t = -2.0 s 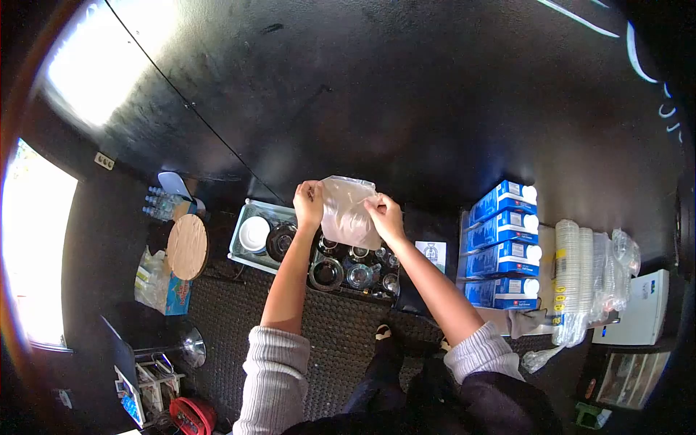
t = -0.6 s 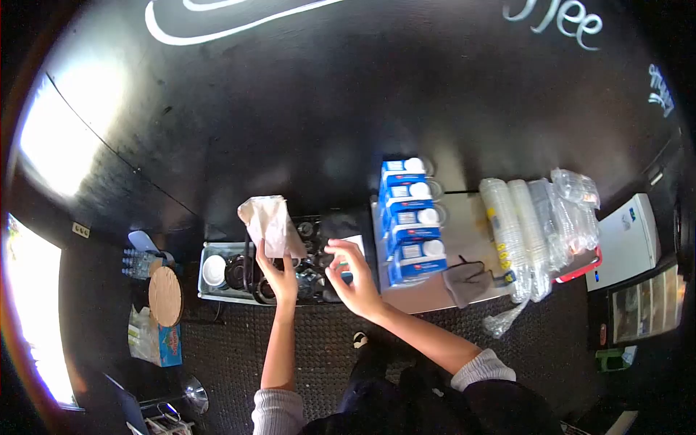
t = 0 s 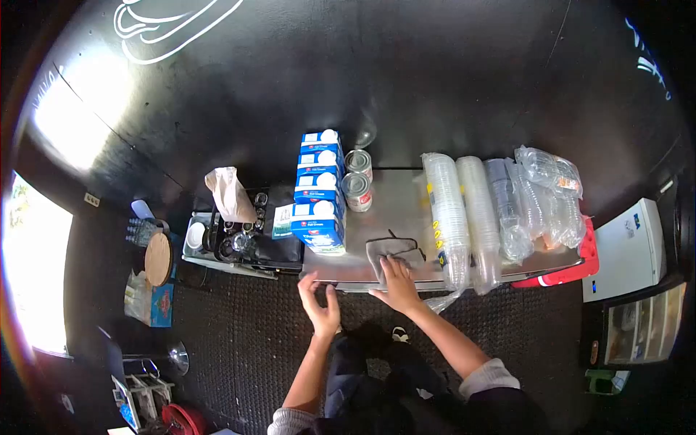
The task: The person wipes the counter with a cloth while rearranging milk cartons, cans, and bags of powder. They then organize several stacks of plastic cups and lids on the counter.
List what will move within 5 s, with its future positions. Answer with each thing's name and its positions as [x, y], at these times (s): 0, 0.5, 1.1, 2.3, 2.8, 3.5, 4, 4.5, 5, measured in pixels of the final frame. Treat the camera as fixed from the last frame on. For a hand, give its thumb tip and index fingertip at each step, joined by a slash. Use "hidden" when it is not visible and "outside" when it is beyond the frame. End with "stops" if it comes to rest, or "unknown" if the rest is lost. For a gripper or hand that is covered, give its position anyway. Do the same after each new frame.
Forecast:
gray cloth with black trim: [393, 257] [394, 286] [418, 281] [400, 293] [373, 241] [394, 217] [396, 236] [398, 238] [399, 255]
left hand: [328, 287]/[316, 274] [390, 289]/[384, 269] [423, 310]/[421, 271] [372, 263]/[367, 257] [387, 284]/[383, 269] [370, 279]/[367, 264] [365, 299]/[364, 285] [363, 311]/[364, 296] [391, 272]/[389, 251]
right hand: [374, 284]/[382, 264] [411, 264]/[409, 256] [415, 290]/[421, 274] [420, 290]/[422, 279] [380, 236]/[387, 217] [388, 205]/[406, 190] [384, 226]/[401, 205] [391, 221]/[415, 205] [396, 252]/[414, 231]

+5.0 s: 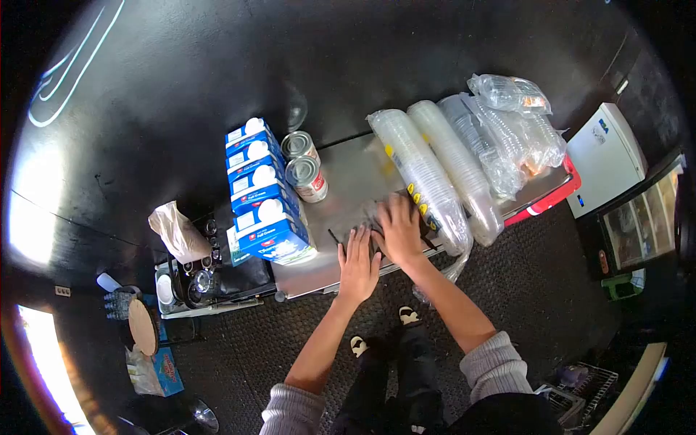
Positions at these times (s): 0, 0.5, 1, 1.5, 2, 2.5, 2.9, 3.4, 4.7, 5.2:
gray cloth with black trim: [378, 234] [377, 234] [352, 248] [351, 255] [380, 202] [360, 207] [352, 249] [338, 247] [342, 232] [342, 232]
blue milk carton: [273, 233] [273, 233] [273, 233] [272, 232] [269, 274] [264, 298] [322, 189] [360, 139] [359, 141] [341, 124]
left hand: [378, 256]/[367, 233] [368, 247]/[364, 228] [301, 273]/[253, 269] [306, 237]/[247, 244] [305, 281]/[241, 278] [302, 300]/[237, 302] [365, 200]/[295, 190] [388, 143]/[336, 132] [336, 243]/[325, 230] [347, 228]/[337, 217]
right hand: [374, 232]/[387, 201] [368, 238]/[386, 209] [344, 262]/[343, 238] [352, 268]/[350, 243] [364, 217]/[377, 192] [339, 210]/[346, 188] [337, 270]/[331, 241] [337, 264]/[328, 239] [366, 140]/[354, 98] [345, 120]/[335, 91]

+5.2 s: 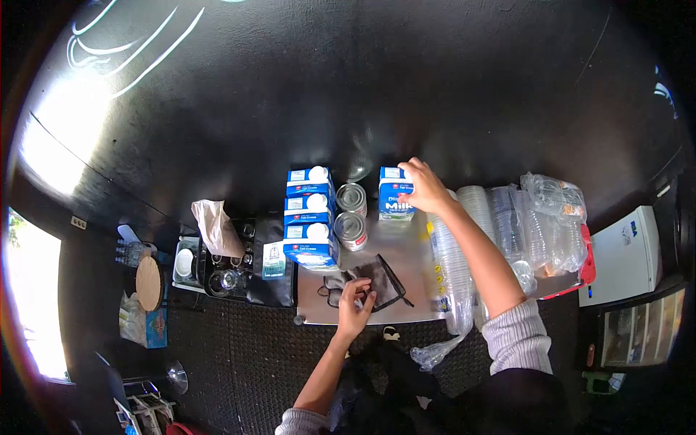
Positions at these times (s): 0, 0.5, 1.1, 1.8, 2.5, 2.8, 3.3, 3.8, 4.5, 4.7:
gray cloth with black trim: [368, 283] [368, 283] [368, 283] [362, 290] [374, 276] [371, 285] [394, 293] [337, 301] stops
blue milk carton: [397, 194] [406, 191] [409, 191] [413, 183] stops
blue milk carton: [311, 246] [311, 246] [311, 246] [311, 246] [311, 246] [311, 246] [311, 246] [311, 246] [306, 258] [337, 266]
left hand: [374, 293]/[369, 281] [380, 291]/[376, 280] [387, 288]/[383, 274] [358, 293]/[350, 279] [349, 298]/[345, 287] [343, 302]/[340, 290] [332, 318]/[332, 307] [309, 301]/[301, 288] [269, 263]/[260, 249] [296, 233]/[290, 210]
right hand: [402, 199]/[402, 166] [413, 196]/[409, 163] [420, 196]/[413, 169] [358, 276]/[369, 250] [372, 273]/[377, 252] [354, 290]/[361, 267] [399, 301]/[421, 280] [332, 296]/[339, 278] [308, 277]/[307, 248] [339, 278]/[345, 242]

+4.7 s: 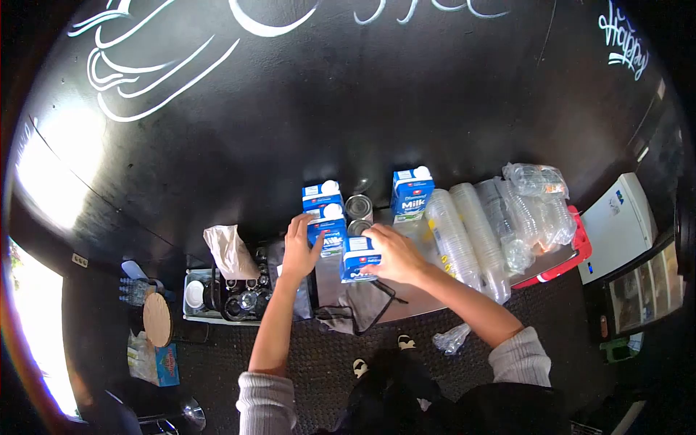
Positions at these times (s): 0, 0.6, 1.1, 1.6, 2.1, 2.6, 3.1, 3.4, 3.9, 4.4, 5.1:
blue milk carton: [361, 259] [415, 215] [417, 214] [428, 199] [418, 202] stops
blue milk carton: [326, 226] [329, 233] [344, 247] [424, 239] [430, 233] [424, 238] [423, 238] [422, 237] [425, 234] [427, 227] [427, 227]
blue milk carton: [322, 194] [322, 194] [322, 194] [322, 194] [322, 194] [322, 194] [322, 194] [322, 194] [322, 194] [322, 194] [316, 218]
left hand: [320, 237]/[313, 216] [336, 240]/[322, 211] [357, 257]/[337, 224] [436, 246]/[423, 214] [444, 236]/[431, 210] [400, 216]/[403, 212] [389, 227]/[392, 221] [400, 240]/[406, 235] [401, 242]/[407, 234] [368, 262]/[359, 254] [294, 300]/[288, 292]
right hand: [365, 268]/[367, 234] [419, 222]/[417, 193] [421, 218]/[416, 190] [440, 200]/[440, 182] [447, 208]/[437, 206] [441, 196]/[425, 199] [444, 198]/[426, 204] [446, 214]/[432, 211] [451, 213]/[439, 207] [412, 224]/[418, 228] [323, 220]/[312, 199]

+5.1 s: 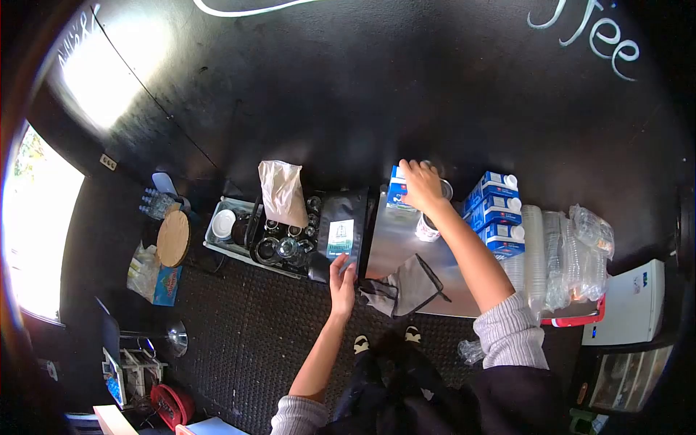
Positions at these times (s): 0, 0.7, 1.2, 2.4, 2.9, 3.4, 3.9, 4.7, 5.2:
blue milk carton: [402, 188] [407, 219] [490, 271] [489, 269] [489, 268] [491, 269] stops
left hand: [351, 266]/[344, 255] [359, 270]/[356, 258] [431, 274]/[428, 263] [469, 255]/[476, 251] [463, 248]/[469, 243] [466, 248]/[471, 241] [491, 208]/[483, 200] [467, 261]/[477, 259] [364, 268]/[360, 257]
right hand: [407, 192]/[404, 168] [417, 228]/[421, 199] [494, 283]/[496, 256] [519, 241]/[503, 236] [515, 247]/[498, 240] [517, 248]/[500, 240] [533, 214]/[515, 208] [520, 252]/[505, 247] [388, 284]/[404, 271]

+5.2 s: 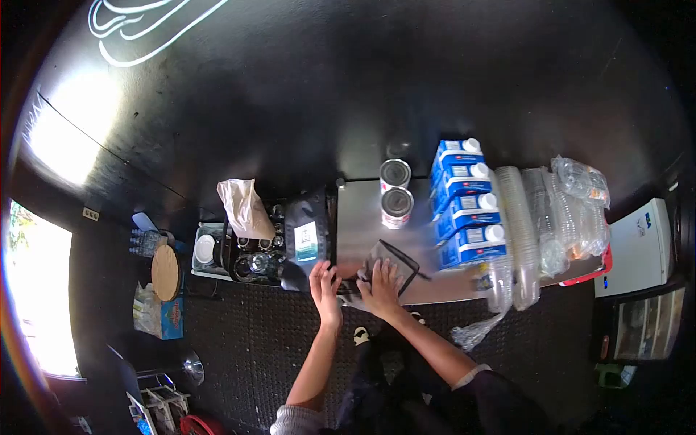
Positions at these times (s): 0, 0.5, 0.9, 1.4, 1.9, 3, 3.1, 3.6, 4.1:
gray cloth with black trim: [383, 272] [354, 239] [409, 265] [406, 263] [406, 263] [406, 263] [406, 263] [396, 214] [365, 221]
tin can with red and white label: [396, 208] [396, 208] [399, 204] [347, 217] [321, 241] [368, 275] [356, 271] [302, 264] [295, 262]
tin can with red and white label: [395, 176] [395, 176] [395, 176] [395, 176] [370, 216] [471, 282] stops
left hand: [324, 272]/[321, 261] [319, 269]/[319, 259] [410, 216]/[389, 196] [363, 226]/[349, 210] [340, 251]/[332, 237] [384, 292]/[375, 267] [374, 288]/[365, 264] [319, 277]/[306, 253] [316, 273]/[301, 250]
right hand: [359, 282]/[375, 265] [338, 254]/[337, 233] [388, 270]/[395, 247] [392, 202]/[413, 186] [362, 227]/[378, 206] [459, 298]/[481, 289] [459, 313]/[473, 307] [373, 202]/[391, 184] [348, 228]/[342, 212]

